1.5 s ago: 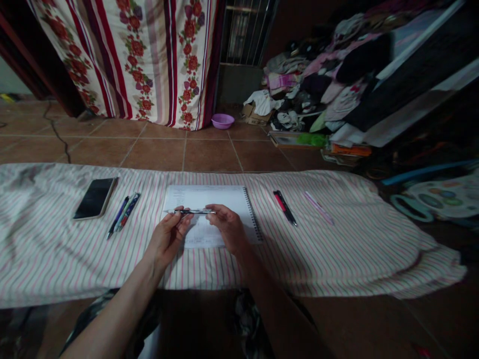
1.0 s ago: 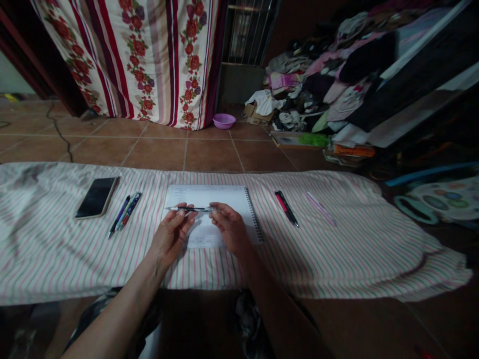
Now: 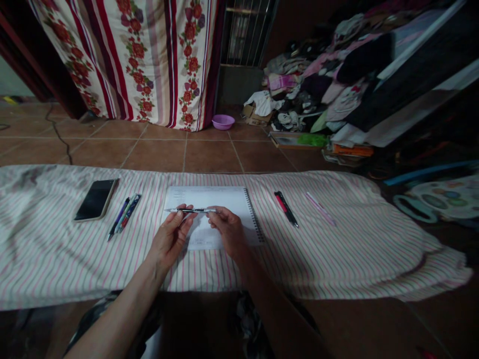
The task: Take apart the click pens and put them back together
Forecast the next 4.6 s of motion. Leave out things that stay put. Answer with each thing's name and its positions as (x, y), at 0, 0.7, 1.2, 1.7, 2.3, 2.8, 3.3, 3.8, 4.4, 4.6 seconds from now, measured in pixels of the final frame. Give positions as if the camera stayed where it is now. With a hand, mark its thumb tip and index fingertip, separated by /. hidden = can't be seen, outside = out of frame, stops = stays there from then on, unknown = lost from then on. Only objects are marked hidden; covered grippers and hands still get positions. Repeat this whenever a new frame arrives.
black and clear click pen: (191, 210) (191, 212) (190, 211) (190, 211) (183, 218) (200, 220) stops
small silver pen tip: (168, 210) (167, 211) (167, 211) (167, 208) (170, 199) (206, 210) hidden hidden hidden (211, 210)
left hand: (183, 214)/(184, 207) (183, 215)/(183, 209) (182, 213)/(183, 208) (175, 212)/(177, 208) (181, 210)/(184, 205) (203, 223)/(204, 233) (200, 228)/(202, 225) (200, 228)/(204, 226) (203, 227)/(204, 234) (203, 224)/(204, 231)
right hand: (209, 214)/(208, 210) (209, 215)/(207, 210) (208, 216)/(206, 210) (205, 219)/(201, 208) (204, 220)/(196, 222) (204, 217)/(201, 217) (210, 213)/(205, 213) (211, 214)/(207, 217) (210, 215)/(205, 215) (211, 213)/(204, 210)

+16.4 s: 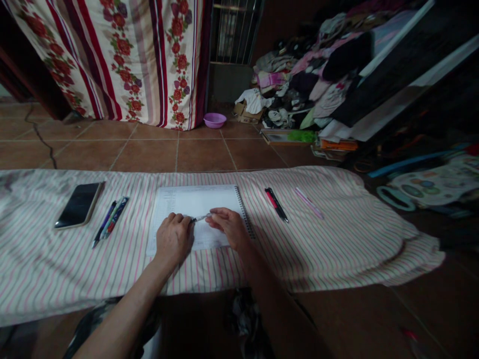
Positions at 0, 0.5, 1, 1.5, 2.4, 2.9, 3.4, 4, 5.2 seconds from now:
thin ink refill: (201, 217) (202, 217) (203, 216) (205, 215) stops
small silver pen tip: (209, 214) (211, 214) (220, 210) (223, 211) hidden hidden hidden hidden hidden
left hand: (192, 223)/(190, 227) (192, 223)/(190, 227) (192, 223)/(190, 227) (194, 223)/(192, 227) (201, 221)/(198, 223) stops
right hand: (211, 214)/(211, 212) (213, 214)/(213, 212) (220, 212)/(217, 208) (223, 212)/(219, 211) (223, 215)/(221, 207) (216, 215)/(214, 210) (216, 215)/(213, 214) (217, 215)/(214, 214) (226, 209)/(223, 208)

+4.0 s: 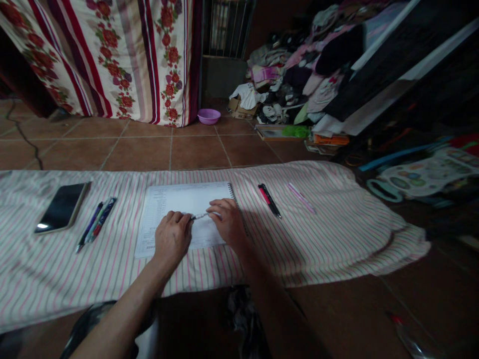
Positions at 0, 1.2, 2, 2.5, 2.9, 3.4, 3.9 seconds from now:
right hand: (210, 213)/(206, 213) (218, 207)/(215, 206) (215, 207)/(212, 206) (218, 206)/(214, 204) (213, 215)/(212, 208) (214, 221)/(214, 210) (220, 215)/(221, 209)

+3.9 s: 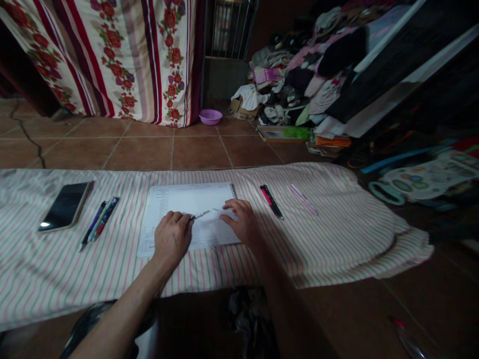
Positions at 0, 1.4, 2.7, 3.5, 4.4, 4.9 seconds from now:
black and clear click pen: (192, 217) (194, 218) (176, 216) (174, 217) (167, 219) (161, 221)
left hand: (192, 222)/(191, 223) (196, 222)/(197, 216) (181, 217)/(183, 216) (180, 218)/(182, 218) (173, 221)/(172, 221) (167, 222)/(168, 220)
right hand: (222, 216)/(223, 209) (199, 222)/(195, 218) (204, 215)/(202, 213) (208, 213)/(207, 215) (215, 211)/(213, 213) (219, 210)/(216, 211)

